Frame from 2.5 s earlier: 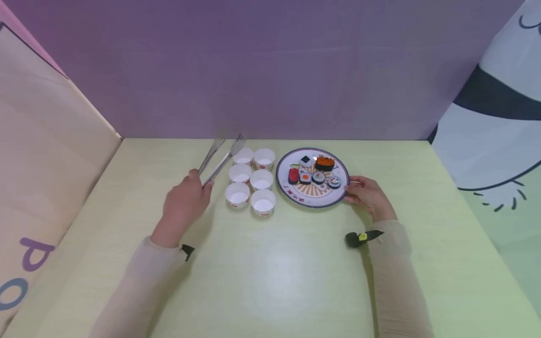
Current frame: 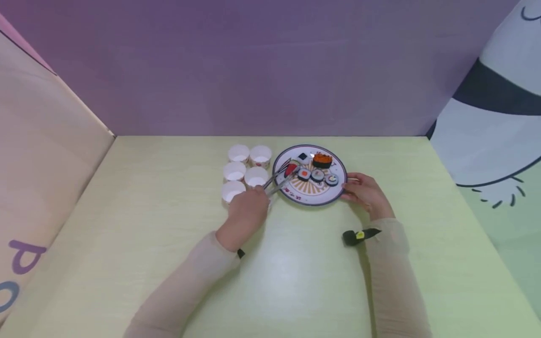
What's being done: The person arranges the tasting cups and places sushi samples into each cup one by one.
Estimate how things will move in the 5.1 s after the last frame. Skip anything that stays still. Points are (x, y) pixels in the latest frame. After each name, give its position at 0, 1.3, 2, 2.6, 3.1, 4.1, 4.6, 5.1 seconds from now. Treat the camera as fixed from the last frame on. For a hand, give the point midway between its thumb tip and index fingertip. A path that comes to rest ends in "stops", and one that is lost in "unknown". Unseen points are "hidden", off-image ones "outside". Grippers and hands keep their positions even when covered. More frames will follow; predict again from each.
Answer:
metal tongs: (273, 184) (260, 173) (242, 165) stops
red-topped sushi piece: (291, 170) (283, 155) (262, 146) (260, 149) (261, 151) (261, 151) (262, 159) (262, 159)
left hand: (263, 198) (250, 188) (233, 180) stops

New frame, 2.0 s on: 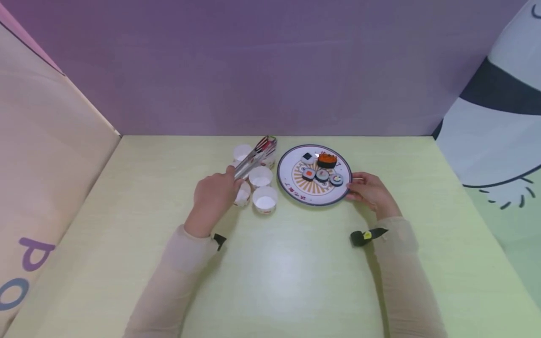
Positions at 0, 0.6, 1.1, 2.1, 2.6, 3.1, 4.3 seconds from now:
metal tongs: (247, 164) (246, 167) (246, 167) (247, 167) (247, 167) (248, 167) (285, 186)
red-topped sushi piece: (267, 146) (265, 149) (266, 151) (266, 151) (267, 159) stops
left hand: (238, 179) (237, 179) (238, 179) (238, 179) (238, 178) (239, 178) (273, 199)

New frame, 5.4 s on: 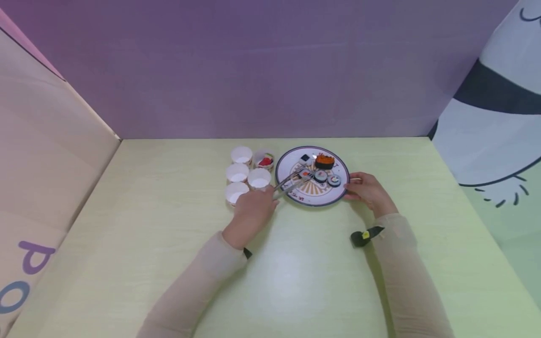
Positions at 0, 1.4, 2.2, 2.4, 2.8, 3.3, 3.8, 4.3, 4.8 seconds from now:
metal tongs: (287, 186) (227, 166) (225, 167) (225, 167) (225, 167) (225, 166) (224, 166) (224, 167) (228, 164)
square sushi roll with orange center: (305, 174) (245, 150) (243, 152) (243, 152) (243, 152) (243, 153) (242, 156) stops
left hand: (274, 199) (218, 180) stops

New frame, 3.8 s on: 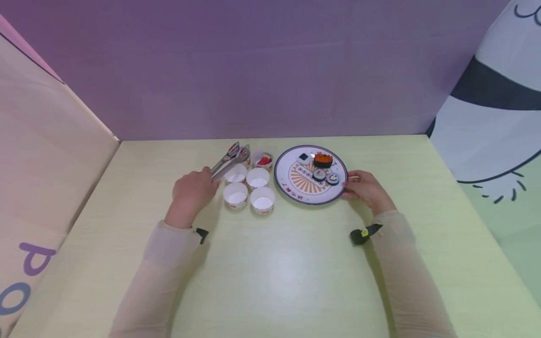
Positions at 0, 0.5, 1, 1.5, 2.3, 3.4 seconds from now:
metal tongs: (222, 166) (223, 167) (226, 164) (248, 168) (276, 171) (289, 172)
left hand: (214, 179) (214, 178) (216, 177) (240, 182) (266, 180) (280, 189)

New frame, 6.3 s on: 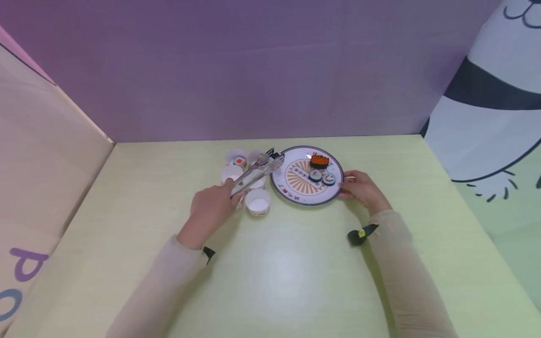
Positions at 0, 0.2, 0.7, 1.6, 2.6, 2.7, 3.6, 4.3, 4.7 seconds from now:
metal tongs: (249, 176) (242, 180) (229, 187) (228, 194) (228, 191) (229, 190) hidden (237, 189) (252, 191)
square sushi roll with black center: (275, 157) (271, 160) (258, 164) (256, 174) (252, 181) stops
left hand: (239, 192) (231, 195) (217, 204) (214, 210) stops

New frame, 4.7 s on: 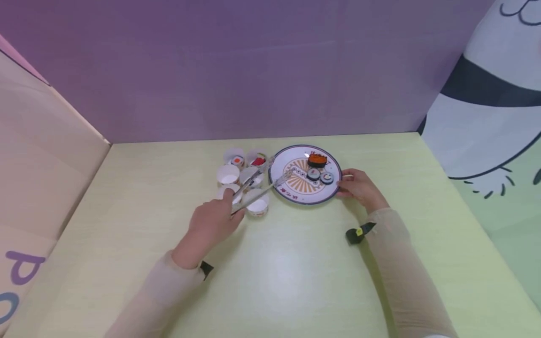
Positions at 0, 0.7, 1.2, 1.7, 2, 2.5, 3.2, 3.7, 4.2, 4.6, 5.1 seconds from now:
metal tongs: (250, 191) (279, 189) (288, 190) (294, 187) (297, 186) (294, 187) (284, 185) (263, 184) (239, 187) (225, 189) (211, 191)
round sushi roll: (313, 174) (313, 174) (313, 174) (313, 174) (313, 173) (311, 173) (305, 170) (289, 168) (266, 167) (251, 168) (237, 167)
left hand: (240, 205) (269, 201) (278, 198) (284, 195) (285, 202) (284, 201) (272, 197) (253, 199) (228, 207) (214, 209) (201, 211)

